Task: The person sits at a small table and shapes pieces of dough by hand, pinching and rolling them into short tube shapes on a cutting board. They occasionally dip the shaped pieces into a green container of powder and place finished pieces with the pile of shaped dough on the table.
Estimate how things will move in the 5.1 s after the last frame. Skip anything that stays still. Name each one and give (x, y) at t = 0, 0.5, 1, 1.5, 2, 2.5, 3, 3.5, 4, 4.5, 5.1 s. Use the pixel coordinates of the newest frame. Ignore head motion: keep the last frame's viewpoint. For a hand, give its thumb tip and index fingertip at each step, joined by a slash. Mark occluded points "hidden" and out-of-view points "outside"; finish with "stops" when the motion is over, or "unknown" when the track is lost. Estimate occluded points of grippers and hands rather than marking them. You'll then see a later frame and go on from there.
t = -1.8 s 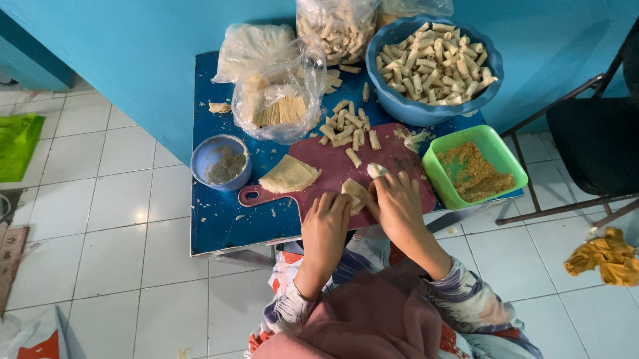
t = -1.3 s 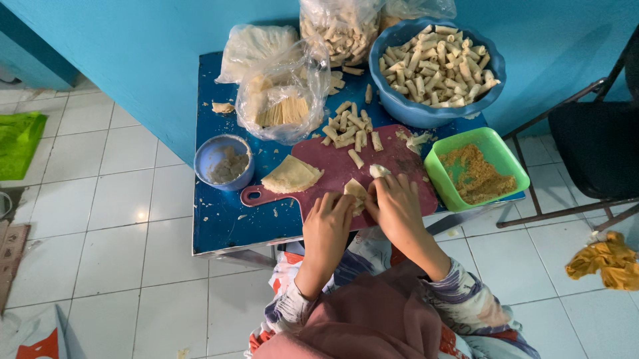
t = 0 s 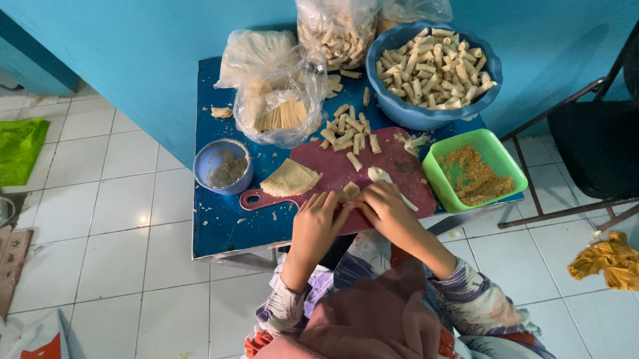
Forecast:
small dough wrapper: (350, 194) (351, 194) (351, 193) (350, 191) (350, 187) (346, 179) (341, 148) (368, 148) stops
left hand: (348, 206)/(343, 201) (346, 198)/(341, 196) (347, 202)/(346, 194) (344, 204)/(347, 187) (340, 201)/(345, 185) (307, 186)/(302, 163) (299, 184)/(296, 179) (302, 184)/(297, 180) (306, 181)/(298, 180) (296, 184)/(295, 181) (296, 184)/(295, 181)
right hand: (358, 206)/(358, 202) (360, 209)/(352, 197) (363, 205)/(360, 191) (361, 205)/(357, 190) (362, 193)/(356, 179) (360, 187)/(350, 168) (339, 154)/(345, 150) (323, 188)/(316, 180) (323, 188)/(314, 180) (326, 187)/(316, 176) (323, 191)/(312, 178)

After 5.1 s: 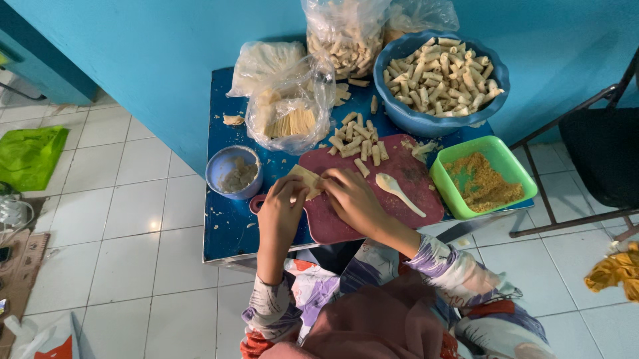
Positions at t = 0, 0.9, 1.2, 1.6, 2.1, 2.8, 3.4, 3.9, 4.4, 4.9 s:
white plastic spoon: (398, 192) (398, 192) (398, 192) (398, 192) (398, 192) (393, 192) (387, 186) (385, 183) stops
small dough wrapper: hidden (302, 183) (301, 182) (301, 181) (282, 179) (349, 194) (361, 202) stops
left hand: (304, 191)/(303, 188) (298, 185)/(294, 184) (300, 185)/(296, 184) (297, 186)/(287, 179) (271, 178)/(261, 175) (359, 207)/(355, 198) (345, 212)/(342, 200) (346, 213)/(344, 205) (357, 219)/(359, 209) (357, 218)/(359, 209)
right hand: (331, 198)/(320, 184) (325, 197)/(315, 183) (320, 194)/(312, 181) (318, 192)/(314, 184) (315, 199)/(302, 187) (397, 199)/(401, 181) (399, 193)/(379, 187) (396, 197)/(389, 187) (396, 197)/(387, 184) (391, 195)/(381, 180)

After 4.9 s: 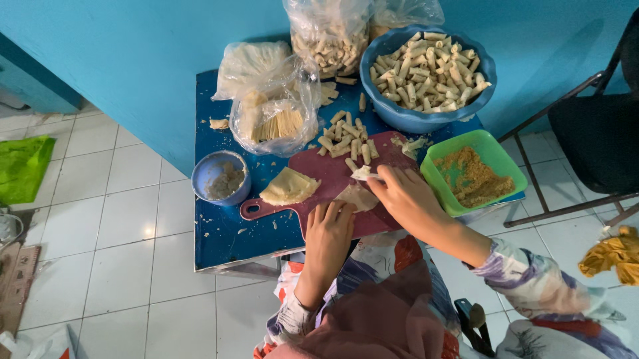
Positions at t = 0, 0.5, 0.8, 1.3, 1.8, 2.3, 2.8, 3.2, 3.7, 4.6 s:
white plastic spoon: (374, 177) (390, 184) stops
small dough wrapper: (356, 198) (357, 204) (355, 205) (355, 205) (355, 205) (355, 205) (346, 206) (344, 206) (355, 206) (352, 205)
left hand: (351, 217)/(353, 207) (354, 216)/(351, 211) (352, 218)/(349, 214) (341, 218)/(331, 215) (338, 214)/(330, 208) (342, 216)/(329, 203) (349, 220)/(329, 206) (347, 220)/(333, 206) (343, 212)/(337, 204) (349, 215)/(343, 212)
right hand: (385, 193)/(374, 177) (401, 207)/(391, 192) (434, 178)/(436, 172) (454, 195)/(450, 192) (463, 186)/(459, 188) (388, 180)/(394, 183) (356, 217)/(349, 206) (347, 215)/(346, 209) (373, 206)/(377, 197) (364, 211)/(358, 202)

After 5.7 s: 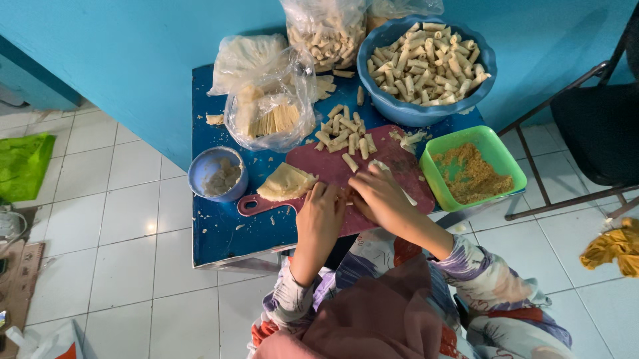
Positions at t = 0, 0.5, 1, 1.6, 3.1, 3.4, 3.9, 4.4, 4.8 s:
white plastic spoon: (391, 179) (391, 179) (391, 179) (391, 179) (391, 179) (391, 179) (391, 176) (381, 179) (365, 185)
small dough wrapper: (347, 194) (347, 193) (348, 196) (348, 197) (354, 154) stops
small dough wrapper: hidden hidden hidden hidden (297, 177) (270, 180) (274, 186) (351, 198) (348, 202)
left hand: (342, 196)/(338, 195) (345, 206)/(340, 199) (341, 203)/(340, 196) (338, 210)/(342, 193) (289, 179)/(287, 176) (254, 189)/(252, 187) (275, 192)/(271, 188) (359, 210)/(359, 204) (334, 208)/(328, 202)
right hand: (354, 200)/(352, 189) (358, 207)/(351, 193) (361, 205)/(354, 192) (363, 203)/(356, 189) (324, 196)/(306, 178) (320, 193)/(304, 178) (397, 182)/(395, 156) (395, 189)/(384, 175) (371, 198)/(357, 184)

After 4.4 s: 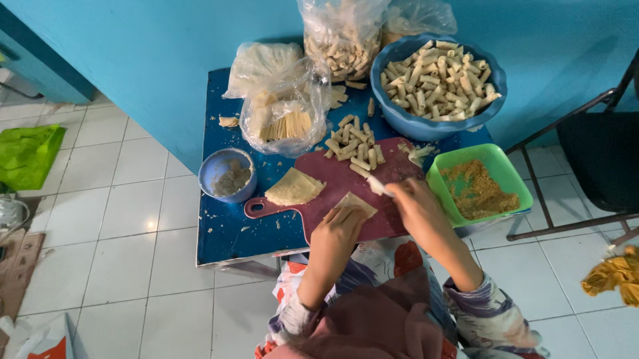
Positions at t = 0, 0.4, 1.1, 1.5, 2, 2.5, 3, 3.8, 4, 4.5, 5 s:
white plastic spoon: (386, 190) (370, 195) (373, 185) (394, 189) (394, 194) stops
left hand: (362, 220)/(362, 214) (337, 216)/(332, 210) (337, 218)/(331, 209) (336, 218)/(326, 213) (337, 217)/(328, 207) (337, 215)/(325, 205) (334, 215)/(325, 210) (345, 222)/(328, 206) (346, 222)/(329, 204) (348, 222)/(347, 214) (345, 219)/(341, 214)
right hand: (399, 201)/(388, 186) (375, 208)/(361, 194) (380, 201)/(373, 188) (408, 212)/(397, 199) (457, 187)/(451, 170) (454, 205)/(446, 195) (466, 186)/(468, 183) (353, 220)/(350, 210) (353, 216)/(353, 206) (369, 212)/(372, 204) (358, 218)/(355, 208)

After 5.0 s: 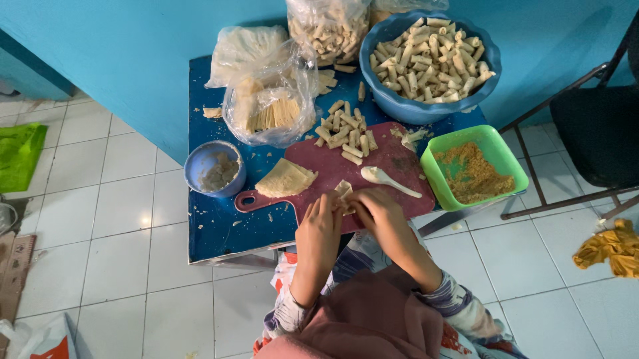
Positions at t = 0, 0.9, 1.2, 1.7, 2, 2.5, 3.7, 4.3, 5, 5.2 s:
small dough wrapper: (343, 196) (343, 192) (343, 192) (344, 194) (345, 196) (344, 198) (338, 193) (342, 202) (357, 155) (356, 154)
left hand: (340, 208)/(335, 202) (339, 203)/(335, 197) (338, 196)/(334, 191) (340, 206)/(339, 195) (342, 205)/(340, 197) (339, 203)/(340, 188) (325, 205)/(329, 180) (299, 193)/(292, 180) (302, 189)/(293, 180) (296, 183)/(293, 179)
right hand: (353, 205)/(350, 196) (351, 203)/(348, 196) (349, 201)/(349, 191) (352, 208)/(349, 197) (353, 207)/(351, 197) (356, 205)/(350, 193) (352, 202)/(344, 187) (346, 208)/(349, 202) (365, 158)/(359, 149) (354, 181)/(344, 171)

